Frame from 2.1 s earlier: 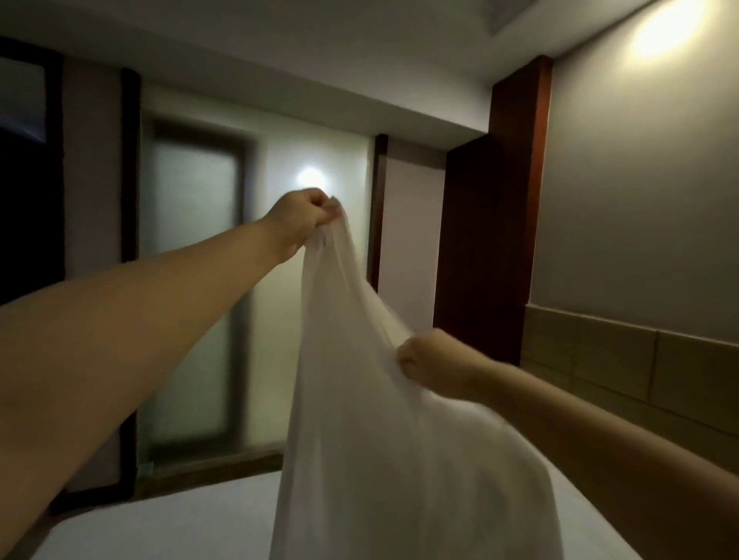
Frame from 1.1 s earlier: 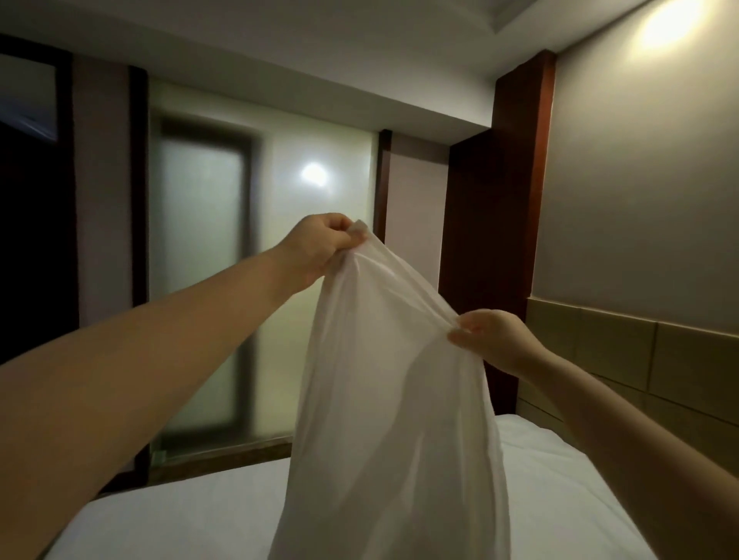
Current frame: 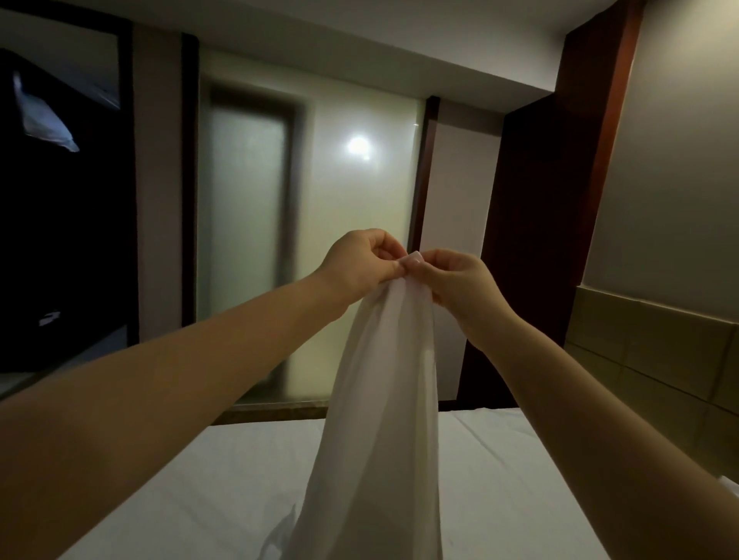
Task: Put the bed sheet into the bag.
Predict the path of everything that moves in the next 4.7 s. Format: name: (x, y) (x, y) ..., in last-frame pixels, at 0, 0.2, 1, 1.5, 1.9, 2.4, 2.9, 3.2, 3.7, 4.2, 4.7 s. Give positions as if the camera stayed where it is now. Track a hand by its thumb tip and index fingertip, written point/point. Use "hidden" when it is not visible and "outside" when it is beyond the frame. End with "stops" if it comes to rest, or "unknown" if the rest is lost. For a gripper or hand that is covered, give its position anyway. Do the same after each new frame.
white bed sheet: (379, 427) (383, 434) (392, 443) (390, 467) (400, 475) (410, 483) (396, 518) (347, 559) outside (336, 534) (469, 262)
left hand: (416, 257)/(406, 255) (420, 270)/(412, 262) (414, 295)/(416, 308) (395, 346)/(391, 353) (369, 372)/(372, 382) (357, 366)/(354, 379) (369, 389)/(382, 388) (334, 412)/(347, 407) (326, 416)/(327, 412) (358, 377)/(361, 388) (457, 84)/(463, 102)
right hand: (403, 255)/(400, 264) (409, 270)/(407, 276) (424, 258)/(423, 267) (454, 267)/(449, 274) (482, 275)/(476, 277) (501, 312)/(497, 312) (407, 356)/(405, 338) (322, 414)/(325, 405) (321, 418)/(333, 422) (390, 352)/(394, 361) (500, 46)/(508, 57)

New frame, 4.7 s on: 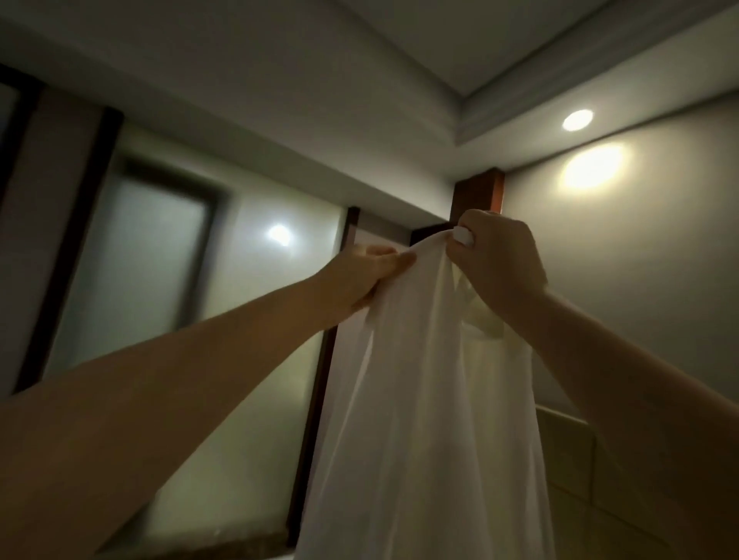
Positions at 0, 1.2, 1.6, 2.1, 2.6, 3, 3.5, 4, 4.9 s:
white bed sheet: (427, 421) (249, 232) (276, 330) outside outside outside outside outside outside
left hand: (417, 258)/(418, 267) outside/(234, 22) (261, 145)/(265, 169) (318, 507)/(315, 518) outside outside outside outside outside
right hand: (451, 235)/(458, 245) (363, 45)/(363, 66) (362, 189)/(369, 196) (402, 478)/(413, 485) outside outside outside outside outside

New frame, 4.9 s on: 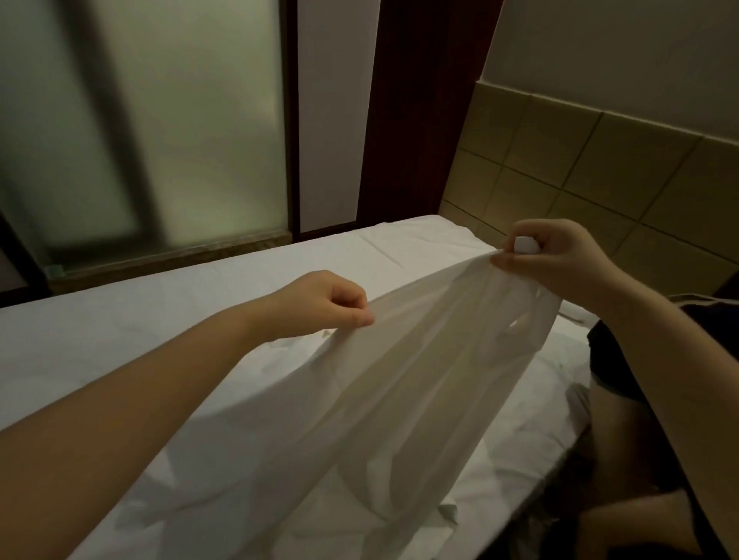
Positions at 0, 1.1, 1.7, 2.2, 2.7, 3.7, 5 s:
white bed sheet: (352, 433) (336, 418) (278, 447) (266, 423) (276, 452) (297, 505) (295, 541)
left hand: (372, 314)/(361, 330) (341, 268)/(342, 274) (308, 307)/(310, 313) (285, 267)/(278, 283) (277, 346)/(285, 362) (324, 367)/(333, 372) (332, 382)/(333, 385)
right hand: (491, 252)/(499, 259) (450, 249)/(453, 232) (321, 299)/(333, 301) (356, 235)/(364, 237) (370, 259)/(379, 260) (426, 346)/(434, 348) (422, 355)/(430, 358)

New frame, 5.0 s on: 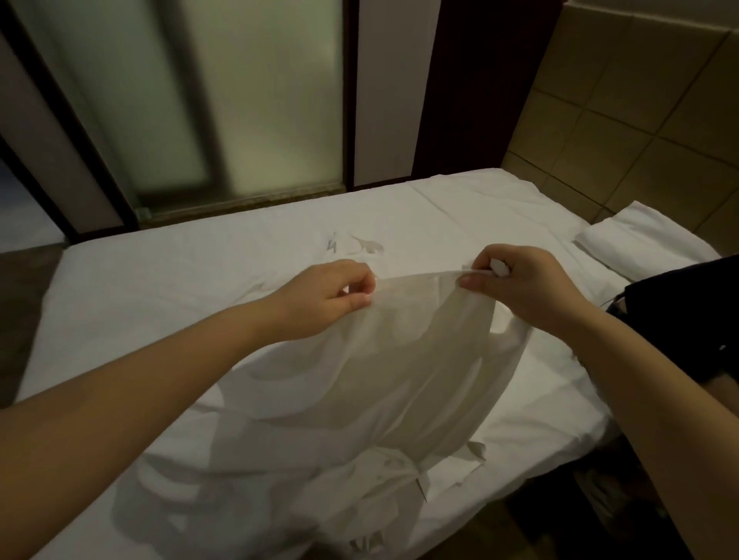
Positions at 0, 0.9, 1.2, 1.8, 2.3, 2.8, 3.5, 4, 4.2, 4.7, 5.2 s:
white bed sheet: (329, 416) (355, 388) (351, 388) (327, 399) (308, 405) (311, 413) (303, 407) (299, 406) (300, 395) (300, 370) (306, 374)
left hand: (368, 293)/(370, 296) (350, 274)/(338, 281) (341, 283)/(345, 282) (354, 299)/(353, 303) (358, 308)/(355, 316) (389, 330)/(398, 332) (399, 342)/(404, 344) (383, 309)/(384, 312) (366, 333)/(381, 341) (387, 225)/(393, 235) (352, 276)/(363, 273)
right hand: (458, 274)/(466, 279) (432, 250)/(440, 254) (432, 269)/(431, 266) (354, 306)/(376, 306) (383, 318)/(408, 319) (406, 361)/(430, 365) (405, 357)/(430, 364) (401, 339)/(426, 338) (397, 336)/(423, 339) (405, 313)/(432, 316) (425, 279)/(440, 283)

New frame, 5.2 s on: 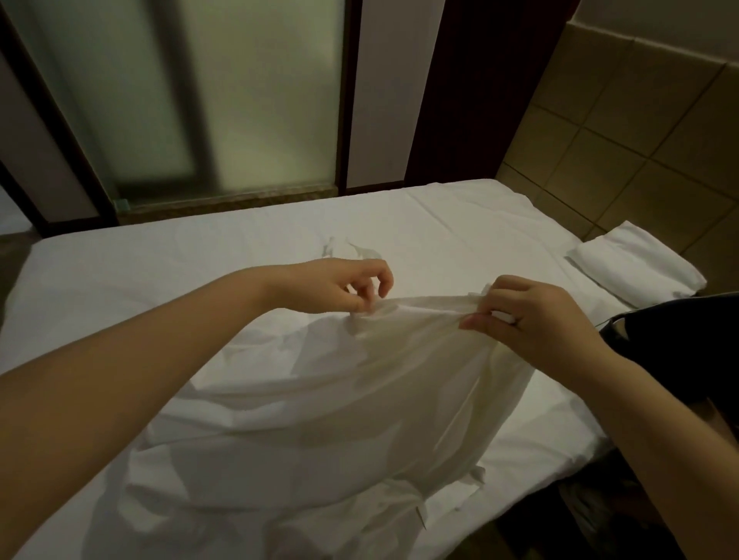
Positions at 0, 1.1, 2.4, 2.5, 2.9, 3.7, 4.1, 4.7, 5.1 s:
white bed sheet: (323, 416) (327, 438) (335, 440) (330, 437) (344, 444) (362, 450) (379, 440) (371, 423) (364, 453)
left hand: (373, 303)/(387, 302) (408, 352)/(408, 354) (411, 337)/(412, 342) (419, 334)/(418, 340) (466, 367)/(469, 378) (458, 376)/(451, 384) (415, 327)/(401, 343) (406, 280)/(399, 305) (385, 314)/(392, 327)
right hand: (462, 316)/(471, 318) (483, 335)/(476, 336) (513, 351)/(499, 348) (511, 362)/(501, 359) (533, 408)/(519, 396) (575, 362)/(551, 357) (555, 326)/(537, 317) (472, 278)/(470, 282) (382, 329)/(382, 294)

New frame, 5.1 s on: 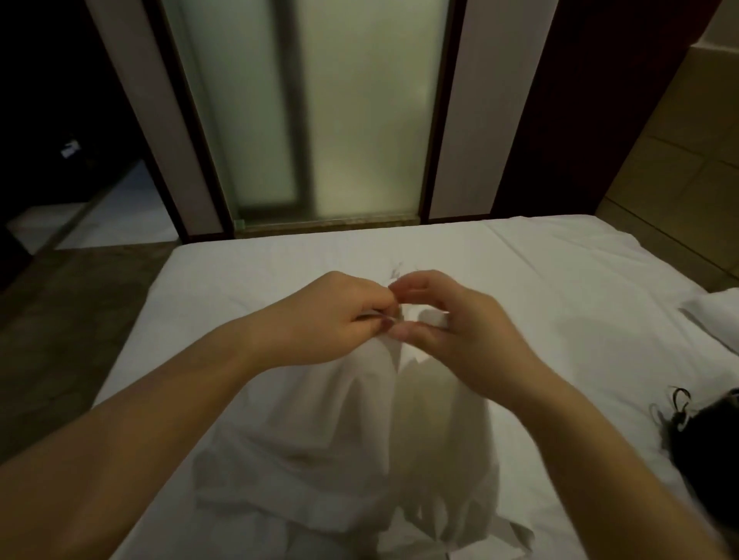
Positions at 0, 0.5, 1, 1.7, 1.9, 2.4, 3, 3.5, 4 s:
white bed sheet: (352, 433) (319, 480) (285, 509) (313, 520) (322, 522) (355, 459) (359, 427) (358, 426) (371, 449)
left hand: (397, 317)/(400, 329) (364, 389)/(364, 409) (371, 429)/(352, 451) (461, 423)/(471, 450) (495, 389)/(490, 410) (395, 272)/(385, 279) (341, 250)/(342, 256) (428, 334)/(451, 318) (505, 386)/(520, 366)
right hand: (383, 325)/(386, 293) (350, 383)/(373, 388) (417, 445)/(451, 472) outside (501, 542)/(551, 550) (532, 422)/(550, 417) (505, 354)/(498, 346) (537, 365)/(524, 357) (542, 370)/(524, 361)

